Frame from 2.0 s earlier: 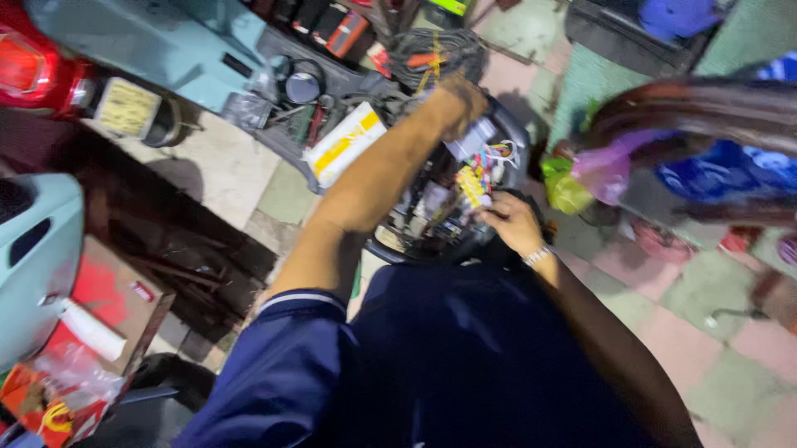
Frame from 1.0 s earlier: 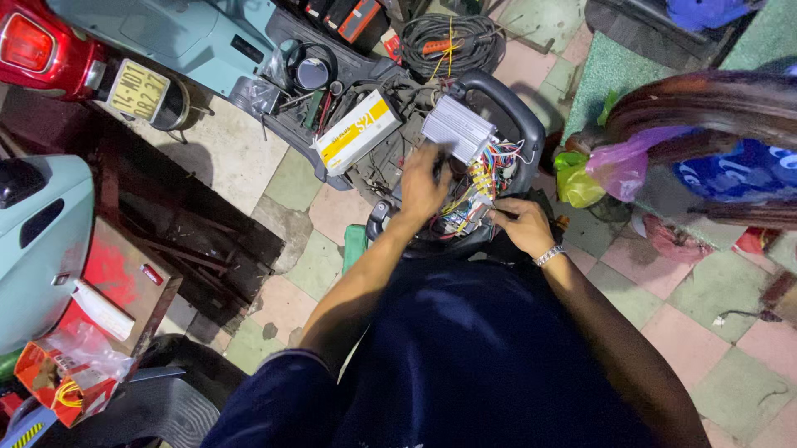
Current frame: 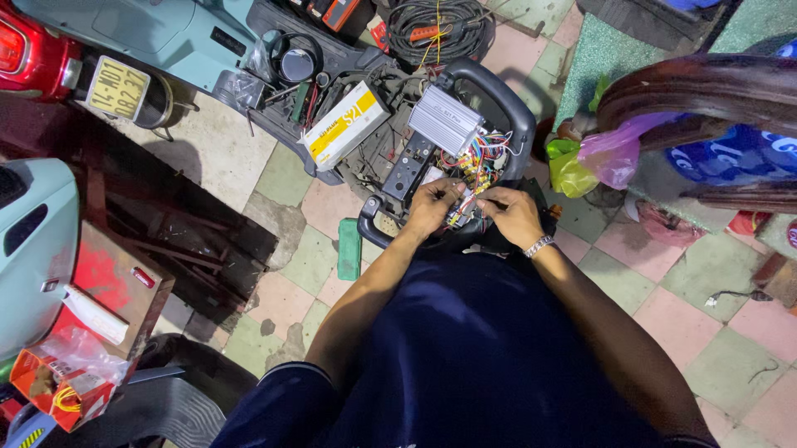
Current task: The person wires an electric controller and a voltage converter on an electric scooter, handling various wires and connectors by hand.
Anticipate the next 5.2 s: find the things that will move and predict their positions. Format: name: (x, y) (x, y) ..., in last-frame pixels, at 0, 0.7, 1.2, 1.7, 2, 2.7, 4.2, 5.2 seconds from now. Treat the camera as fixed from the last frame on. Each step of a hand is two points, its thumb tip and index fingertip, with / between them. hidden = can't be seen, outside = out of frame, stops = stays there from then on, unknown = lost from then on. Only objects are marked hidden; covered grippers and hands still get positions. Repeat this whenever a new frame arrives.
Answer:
left hand: (462, 188)/(462, 185) (464, 187)/(464, 189) (472, 201)/(471, 189) (474, 207)/(477, 195) (472, 209)/(476, 195) (465, 195)/(465, 177) (457, 189)/(461, 188) (462, 181)/(463, 192)

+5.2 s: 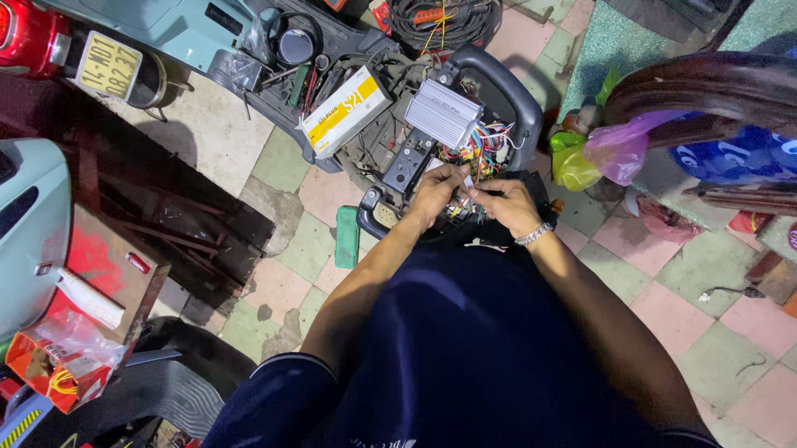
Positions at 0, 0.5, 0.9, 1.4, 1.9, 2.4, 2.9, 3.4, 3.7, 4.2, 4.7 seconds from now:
black throttle grip with orange ends and cable: (537, 192) (537, 192) (537, 192) (546, 222) (543, 240) (535, 272) (529, 277) (530, 285) (530, 289) (538, 294) (513, 289)
left hand: (466, 169)/(466, 181) (465, 171)/(464, 184) (465, 170)/(466, 183) (458, 183)/(460, 188) (467, 255)/(470, 246) (514, 290)/(512, 263) (490, 258)/(496, 253) (492, 262)/(499, 260) (492, 265)/(494, 260) (507, 323)/(515, 276) (490, 304)/(489, 272)
right hand: (471, 194)/(472, 194) (473, 190)/(472, 192) (473, 191)/(473, 193) (541, 223)/(550, 224) (533, 230)/(544, 235) (534, 256)/(520, 257) (520, 271)/(516, 264) (519, 283)/(514, 274) (519, 284)/(513, 276) (536, 288)/(530, 282) (523, 300)/(516, 283)

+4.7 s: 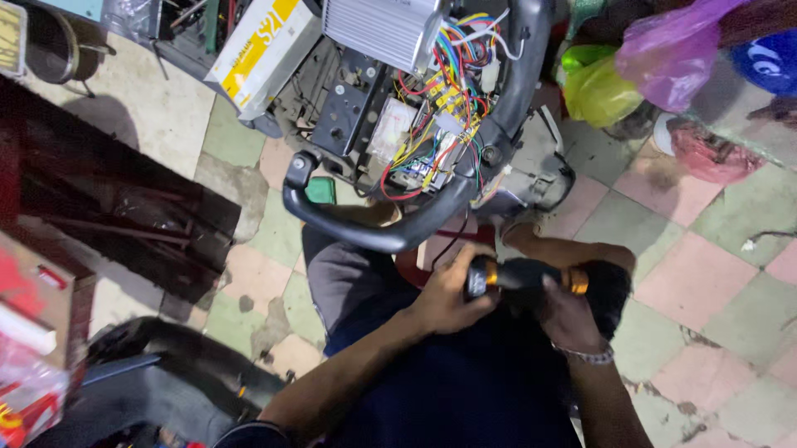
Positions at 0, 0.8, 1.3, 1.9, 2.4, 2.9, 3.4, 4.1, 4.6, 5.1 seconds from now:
black throttle grip with orange ends and cable: (526, 276) (479, 337) (483, 343) (497, 320) (525, 282) (530, 154) (525, 141) (528, 141) (540, 141) (537, 145)
colored wire bundle with white connectors: (448, 97) (448, 97) (448, 97) (448, 97) (448, 97) (470, 49) stops
left hand: (493, 300)/(489, 254) (467, 321)/(464, 303) (471, 336)/(469, 312) (492, 323)/(486, 295) (454, 224)/(442, 199) (459, 85)/(460, 68) (458, 64)/(464, 54) (458, 64)/(465, 61) (449, 55)/(455, 65) (451, 59)/(459, 65)
right hand: (540, 286)/(528, 263) (483, 342)/(488, 309) (492, 342)/(495, 313) (498, 323)/(507, 283) (509, 278)/(514, 241) (503, 141)/(512, 114) (485, 127)/(497, 119) (487, 125)/(503, 115) (508, 115)/(518, 104) (506, 122)/(507, 104)

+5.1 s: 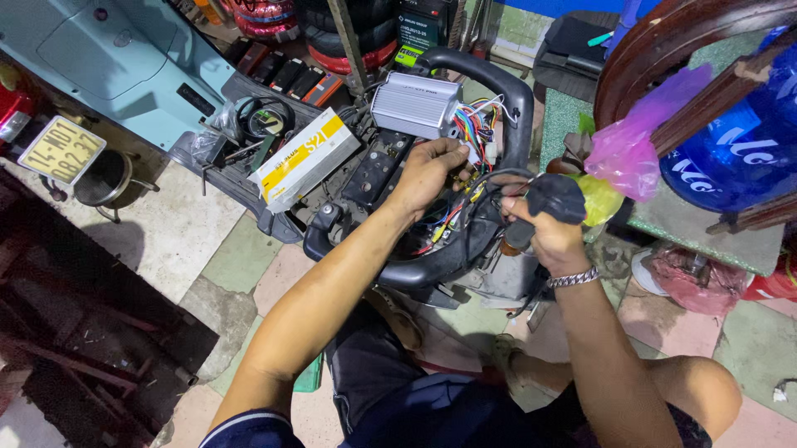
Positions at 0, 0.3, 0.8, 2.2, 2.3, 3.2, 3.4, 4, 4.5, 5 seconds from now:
black throttle grip with orange ends and cable: (540, 212) (533, 207) (543, 218) (614, 280) (613, 300) (330, 345) (293, 305) (269, 222) hidden hidden
colored wire bundle with white connectors: (474, 148) (473, 151) (471, 148) (463, 160) stops
left hand: (465, 150)/(470, 157) (468, 152)/(476, 157) (455, 143)/(463, 149) (483, 173)/(470, 144) (526, 294)/(523, 227) (330, 354)/(345, 353) (298, 318)/(303, 315) (301, 239)/(281, 234) (261, 171)/(233, 149) (413, 142)/(440, 61)
right hand: (510, 202)/(509, 189) (497, 203)/(504, 199) (506, 216)/(508, 211) (584, 264)/(600, 250) (580, 293)/(588, 275) (364, 350)/(374, 319) (366, 348)/(375, 323) (354, 350)/(360, 335) (368, 361)/(369, 343) (423, 362)/(422, 340)

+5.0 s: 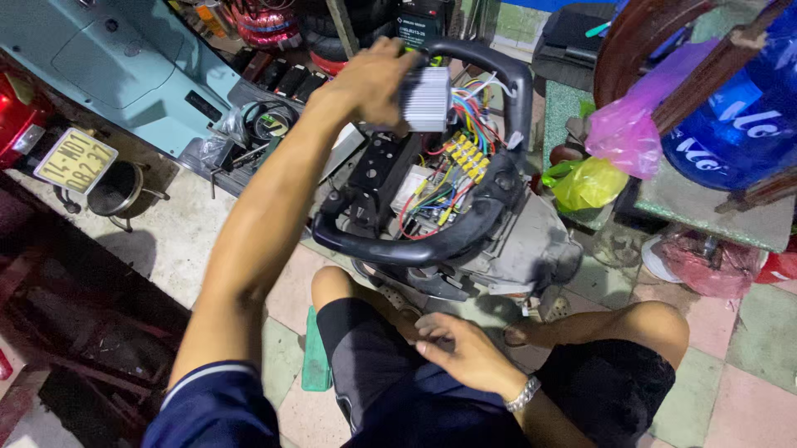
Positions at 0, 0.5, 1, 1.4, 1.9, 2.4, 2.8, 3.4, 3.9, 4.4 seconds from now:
silver finned controller box: (411, 98) (362, 133) (355, 154) (361, 154) (362, 162) stops
colored wire bundle with white connectors: (470, 134) (470, 134) (470, 134) (470, 134) (470, 134) (422, 124) (426, 122) (432, 129) (432, 126) (425, 130)
left hand: (398, 135)/(418, 54) (373, 170)/(341, 97) (366, 188)/(340, 130) (373, 194)/(345, 126) (388, 119)/(375, 100) (401, 90)/(394, 64) (409, 96)/(405, 61) (411, 123)/(402, 116) (402, 111)/(401, 107) (398, 107)/(391, 103)
right hand: (420, 349)/(419, 328) (456, 304)/(449, 292) (452, 310)/(447, 301) (457, 302)/(451, 295) (469, 150)/(466, 133) (433, 91)/(431, 87) (457, 84)/(446, 76) (446, 135)/(440, 112) (452, 114)/(458, 85) (445, 138)/(446, 99)

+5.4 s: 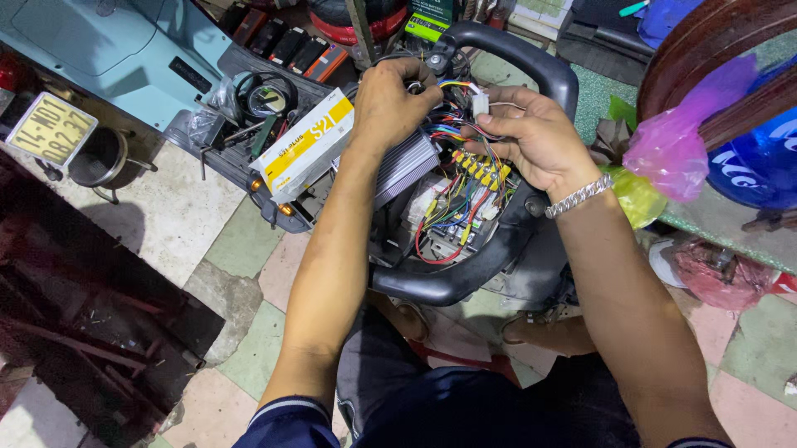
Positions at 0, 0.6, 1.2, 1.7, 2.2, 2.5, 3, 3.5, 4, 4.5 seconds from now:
colored wire bundle with white connectors: (461, 117) (458, 116) (455, 131) (460, 125) (470, 147) (474, 151) stops
left hand: (435, 92)/(428, 87) (436, 92)/(429, 84) (485, 225)/(485, 207) (484, 211)/(479, 196) stops
right hand: (483, 117)/(479, 96) (474, 117)/(474, 98) (477, 125)/(480, 100) (488, 121)/(491, 96) (510, 206)/(514, 188) (502, 205)/(504, 192) (518, 186)/(509, 180) (502, 199)/(504, 193) stops

